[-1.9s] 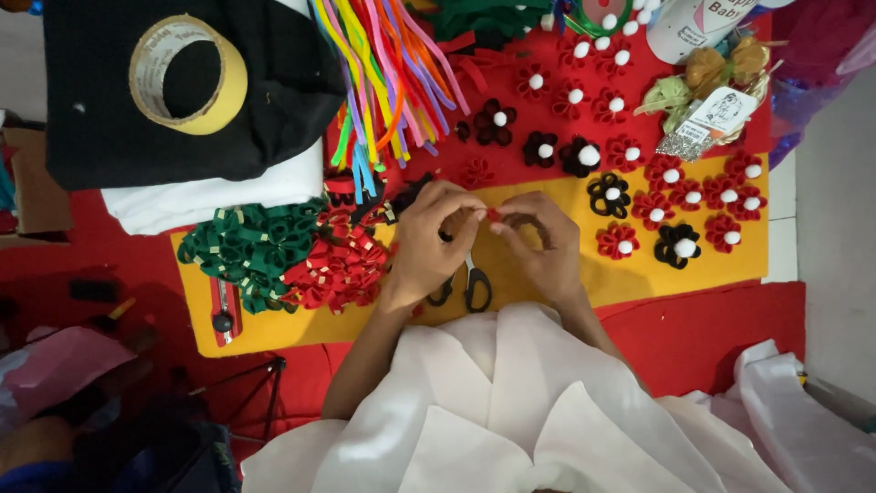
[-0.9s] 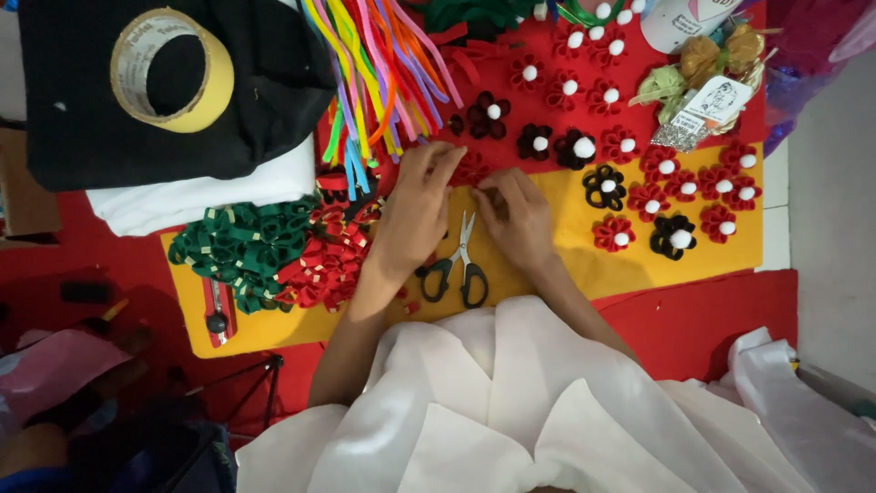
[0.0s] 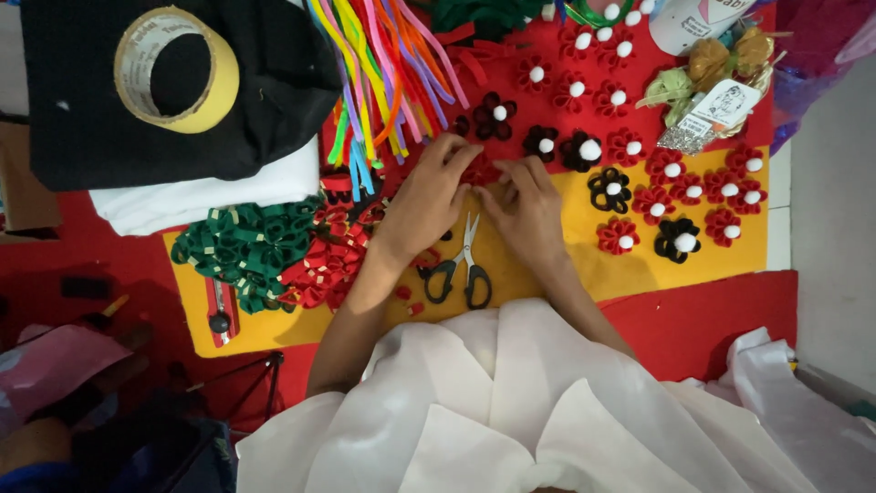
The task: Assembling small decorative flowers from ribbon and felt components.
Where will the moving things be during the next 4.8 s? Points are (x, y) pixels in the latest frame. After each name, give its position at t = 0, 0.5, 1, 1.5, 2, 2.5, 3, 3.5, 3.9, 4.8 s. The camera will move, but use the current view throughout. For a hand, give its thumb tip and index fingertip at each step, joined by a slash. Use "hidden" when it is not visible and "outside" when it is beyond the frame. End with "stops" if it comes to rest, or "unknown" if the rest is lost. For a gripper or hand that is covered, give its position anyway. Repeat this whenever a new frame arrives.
red ribbon flower: (480, 168) (479, 171) (479, 168) (472, 173) (472, 173) (472, 173) (472, 173) (471, 171) (470, 167) (574, 226)
left hand: (469, 180)/(487, 147) (472, 177)/(488, 141) (477, 174)/(485, 142) (459, 221)/(460, 202) (429, 256)/(430, 244) (422, 246)/(427, 235) (432, 251)/(436, 234) (433, 252)/(435, 235) (428, 250)/(431, 232) (450, 252)/(452, 230)
right hand: (481, 186)/(495, 164) (486, 189)/(489, 158) (490, 190)/(488, 159) (580, 123)/(572, 103) (627, 9)/outside (495, 173)/(491, 162) (480, 182)/(480, 168) (483, 192)/(459, 169) (480, 186)/(466, 176) (573, 242)/(563, 216)

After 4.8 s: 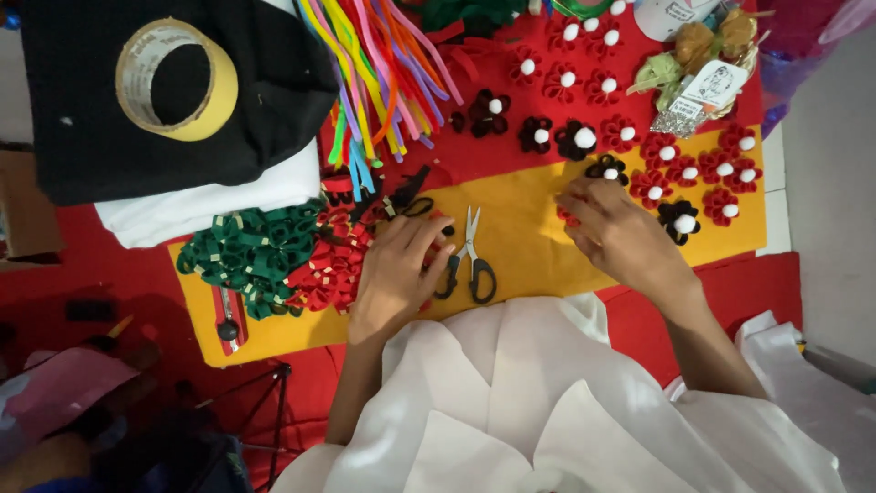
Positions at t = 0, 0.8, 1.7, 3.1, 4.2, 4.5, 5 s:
red ribbon petal: hidden hidden hidden (356, 229) (474, 196) stops
left hand: (451, 244)/(452, 222) (425, 226)/(429, 224) (386, 244)/(388, 243) (355, 227)/(362, 224) (475, 203)/(473, 187) (473, 203)/(481, 184) (471, 201)/(482, 179)
right hand: (571, 229)/(560, 204) (566, 214)/(562, 202) (492, 186)/(503, 191) (541, 195)/(539, 188) (493, 202)/(492, 186) stops

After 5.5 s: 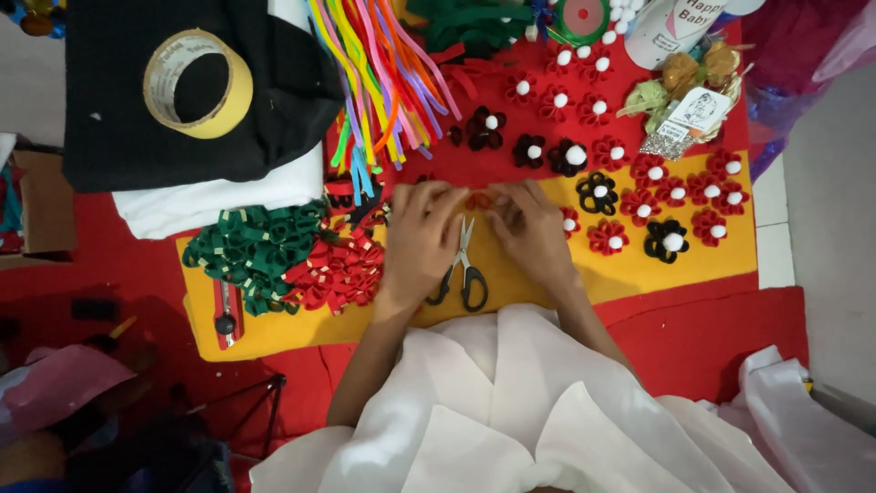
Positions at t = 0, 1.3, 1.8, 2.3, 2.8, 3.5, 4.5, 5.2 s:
red ribbon petal: hidden hidden (364, 228) (419, 225) (466, 198) (483, 189) stops
left hand: (456, 209)/(464, 193) (356, 238)/(350, 240) (362, 236)/(354, 237) (413, 230)/(413, 223) (451, 217)/(456, 191) (478, 209)/(476, 187) (484, 201)/(488, 178) (360, 248)/(360, 238)
right hand: (491, 213)/(490, 189) (499, 220)/(494, 210) (496, 221)/(490, 211) (463, 232)/(459, 214) (474, 204)/(469, 188) (498, 194)/(491, 182) (500, 204)/(495, 183) (520, 191)/(520, 172)

